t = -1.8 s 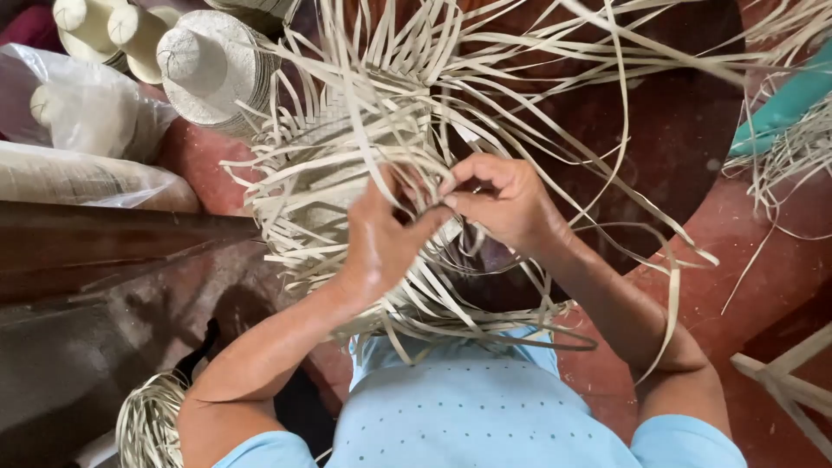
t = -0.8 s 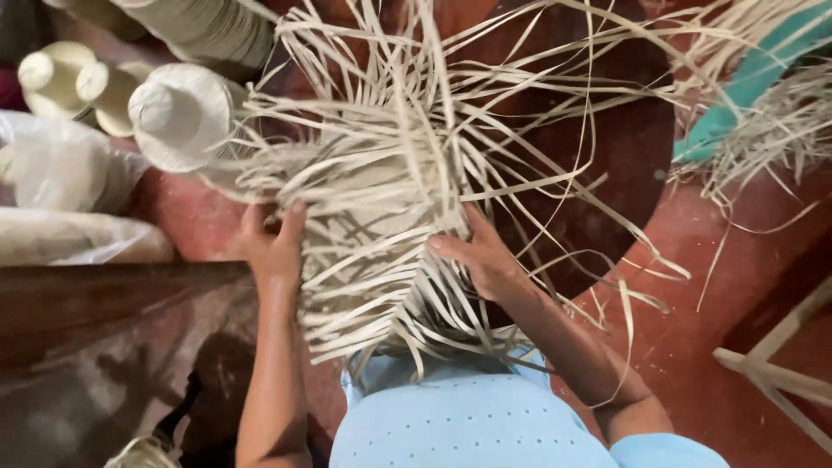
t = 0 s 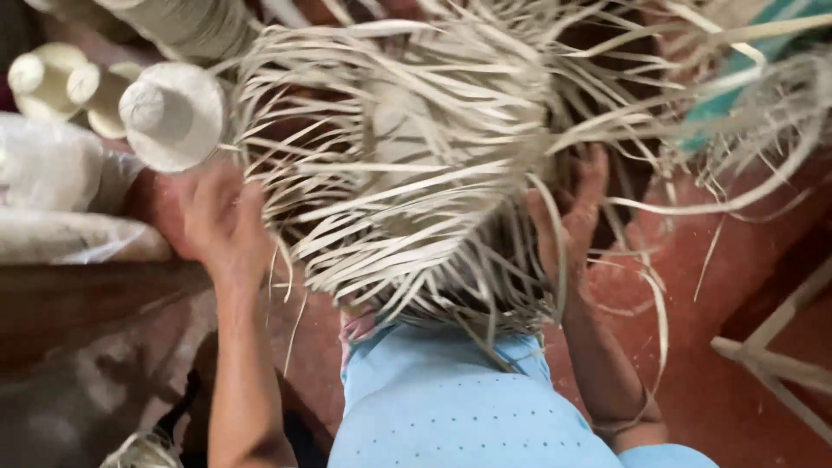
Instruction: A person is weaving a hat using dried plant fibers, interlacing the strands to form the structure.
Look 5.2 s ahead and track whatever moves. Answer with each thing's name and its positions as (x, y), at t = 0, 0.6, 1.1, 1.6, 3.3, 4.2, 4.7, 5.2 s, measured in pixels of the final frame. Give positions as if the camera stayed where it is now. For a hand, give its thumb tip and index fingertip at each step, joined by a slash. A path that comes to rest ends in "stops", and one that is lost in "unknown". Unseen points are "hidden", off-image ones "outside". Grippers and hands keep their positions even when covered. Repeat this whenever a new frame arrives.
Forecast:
partly woven straw hat with loose strands: (435, 156) (482, 135) (467, 136) (437, 147) (436, 150) (383, 172) (374, 172) (371, 179)
left hand: (251, 189)/(239, 175) (259, 257)/(315, 211) (220, 161)/(251, 145) (284, 215)/(309, 207) (176, 207)/(186, 191) (445, 229)/(427, 210) (417, 212)/(410, 218) (425, 205)/(415, 202)
right hand: (533, 192)/(594, 147) (582, 170)/(630, 134) (533, 187)/(573, 148) (492, 191)/(533, 155) (493, 204)/(534, 163) (424, 264)/(451, 222) (432, 264)/(434, 242) (475, 226)/(461, 212)

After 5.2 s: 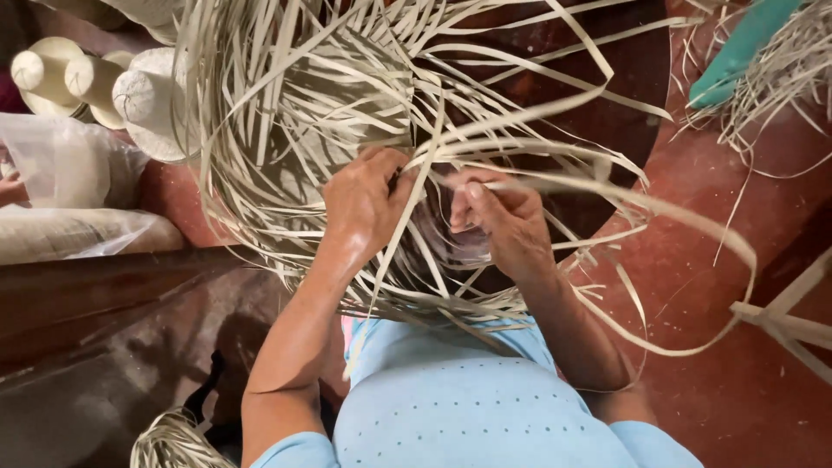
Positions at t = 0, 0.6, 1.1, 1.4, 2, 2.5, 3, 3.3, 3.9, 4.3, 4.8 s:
partly woven straw hat with loose strands: (358, 143) (353, 142) (356, 154) (357, 146) (351, 141) (422, 116) (388, 123) (387, 126) (389, 111) (395, 99) (410, 102)
left hand: (415, 170)/(405, 168) (411, 171)/(395, 186) (389, 96)/(384, 94) (329, 12)/outside (415, 187)/(389, 198) (522, 171)/(519, 159) (362, 161)/(363, 163) (376, 160)/(385, 145) (387, 148)/(384, 127) outside (244, 69)/(157, 75)
right hand: (466, 189)/(451, 175) (558, 212)/(527, 186) (422, 239)/(434, 233) (422, 241)/(434, 237) (412, 236)/(411, 226) (454, 133)/(435, 107) (481, 157)/(469, 130) (417, 219)/(434, 202) (396, 248)/(435, 244) (410, 250)/(426, 249) (417, 244)/(436, 247)

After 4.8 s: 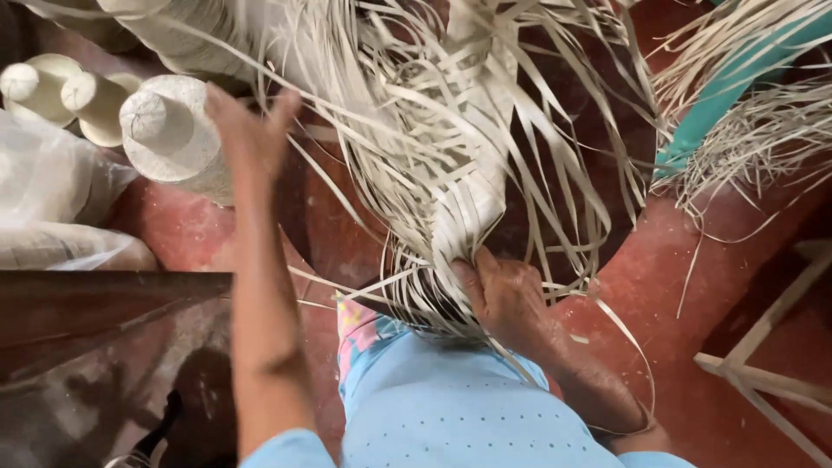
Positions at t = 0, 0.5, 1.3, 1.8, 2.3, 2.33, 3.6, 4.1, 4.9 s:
partly woven straw hat with loose strands: (462, 143) (461, 141) (441, 153) (453, 166) (457, 165) (457, 164) (465, 168) stops
left hand: (302, 101)/(217, 97) (428, 245)/(414, 230) (421, 217)/(420, 229) (446, 206)/(446, 224) (444, 196)/(448, 214) (445, 194)/(447, 211) (458, 193)/(462, 188) (462, 197)/(467, 192) (469, 209)/(469, 214)
right hand: (458, 268)/(471, 274) (450, 269)/(470, 267) (438, 264)/(465, 274) (439, 183)/(448, 195) (435, 178)/(438, 192) (435, 179)/(437, 191) (480, 270)/(499, 276) (497, 259)/(508, 259) (498, 194)/(504, 229)

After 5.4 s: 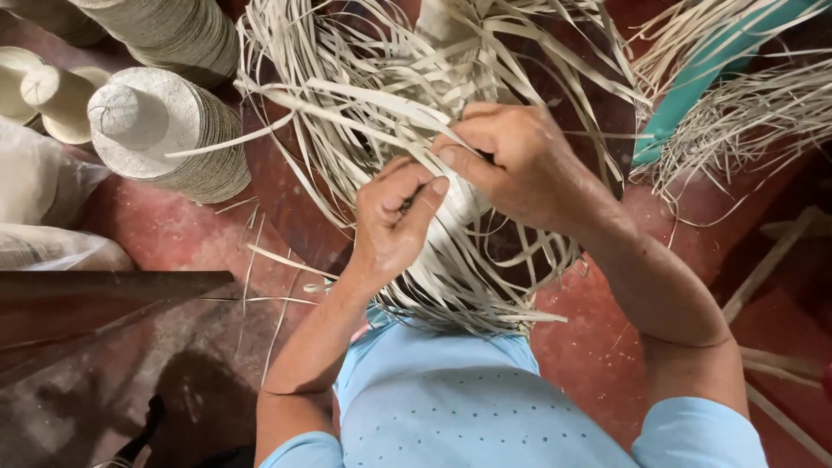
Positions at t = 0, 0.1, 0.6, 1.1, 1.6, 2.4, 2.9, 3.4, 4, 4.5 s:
left hand: (444, 181)/(438, 199) (445, 179)/(444, 195) (449, 180)/(452, 190) (452, 181)/(451, 192) (459, 179)/(455, 197) (477, 198)/(468, 205) (434, 178)/(420, 207) (434, 178)/(442, 191) (451, 181)/(428, 222) (456, 183)/(448, 207)
right hand: (443, 150)/(463, 176) (439, 159)/(450, 172) (471, 270)/(483, 250) (501, 278)/(492, 287) (491, 243)/(499, 263) (503, 178)/(499, 196) (454, 166)/(504, 192) (464, 227)/(487, 231) (478, 212)/(508, 220) (485, 215)/(491, 216)

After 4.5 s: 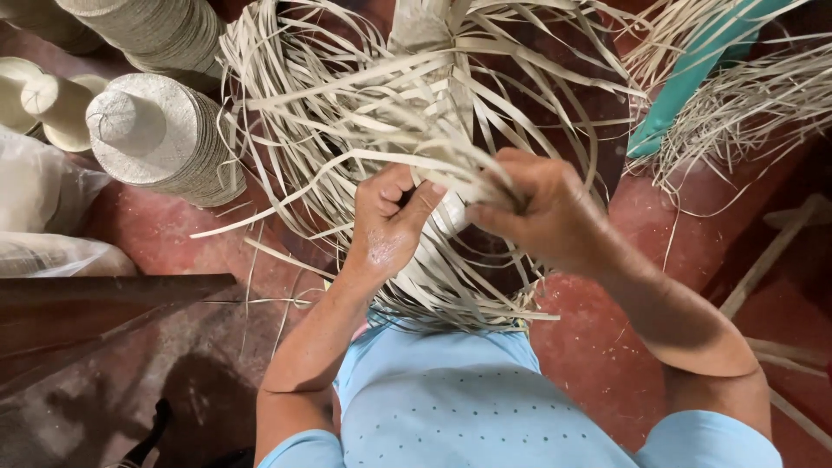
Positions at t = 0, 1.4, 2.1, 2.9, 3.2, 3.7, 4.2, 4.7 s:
partly woven straw hat with loose strands: (429, 149) (420, 150) (415, 150) (408, 158) (419, 146) (401, 159) (393, 159) (402, 154)
left hand: (446, 180)/(438, 204) (437, 171)/(402, 211) (430, 170)/(427, 164) (430, 176)/(428, 185) (438, 164)/(397, 202) (381, 138)/(387, 167) (242, 39)/(223, 43) (415, 216)/(382, 197)
right hand: (476, 211)/(482, 212) (438, 146)/(437, 157) (434, 159)/(441, 163) (561, 166)/(568, 151) (617, 286)/(601, 287) (486, 259)/(483, 270) (469, 272)/(471, 256) (436, 256)/(462, 274)

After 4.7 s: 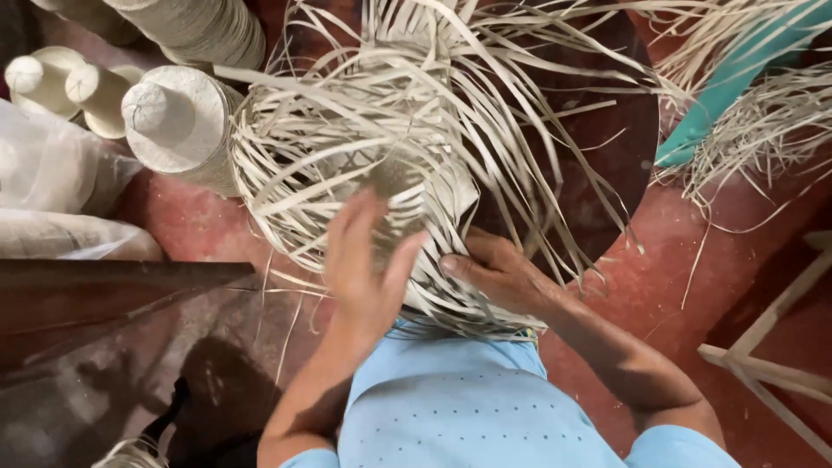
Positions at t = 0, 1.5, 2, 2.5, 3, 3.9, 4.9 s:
partly woven straw hat with loose strands: (416, 162) (386, 126) (371, 141) (390, 142) (386, 144) (377, 146) (366, 146)
left hand: (424, 227)/(392, 207) (403, 144)/(414, 128) (402, 154)/(409, 163) (396, 160)/(387, 176) (397, 155)/(387, 137) (398, 146)/(380, 150) (396, 150)/(390, 151)
right hand: (445, 266)/(471, 286) (474, 263)/(467, 237) (273, 4)/outside (476, 109)/(479, 115) (431, 169)/(409, 156) (410, 157)/(383, 131) (395, 242)/(451, 180)

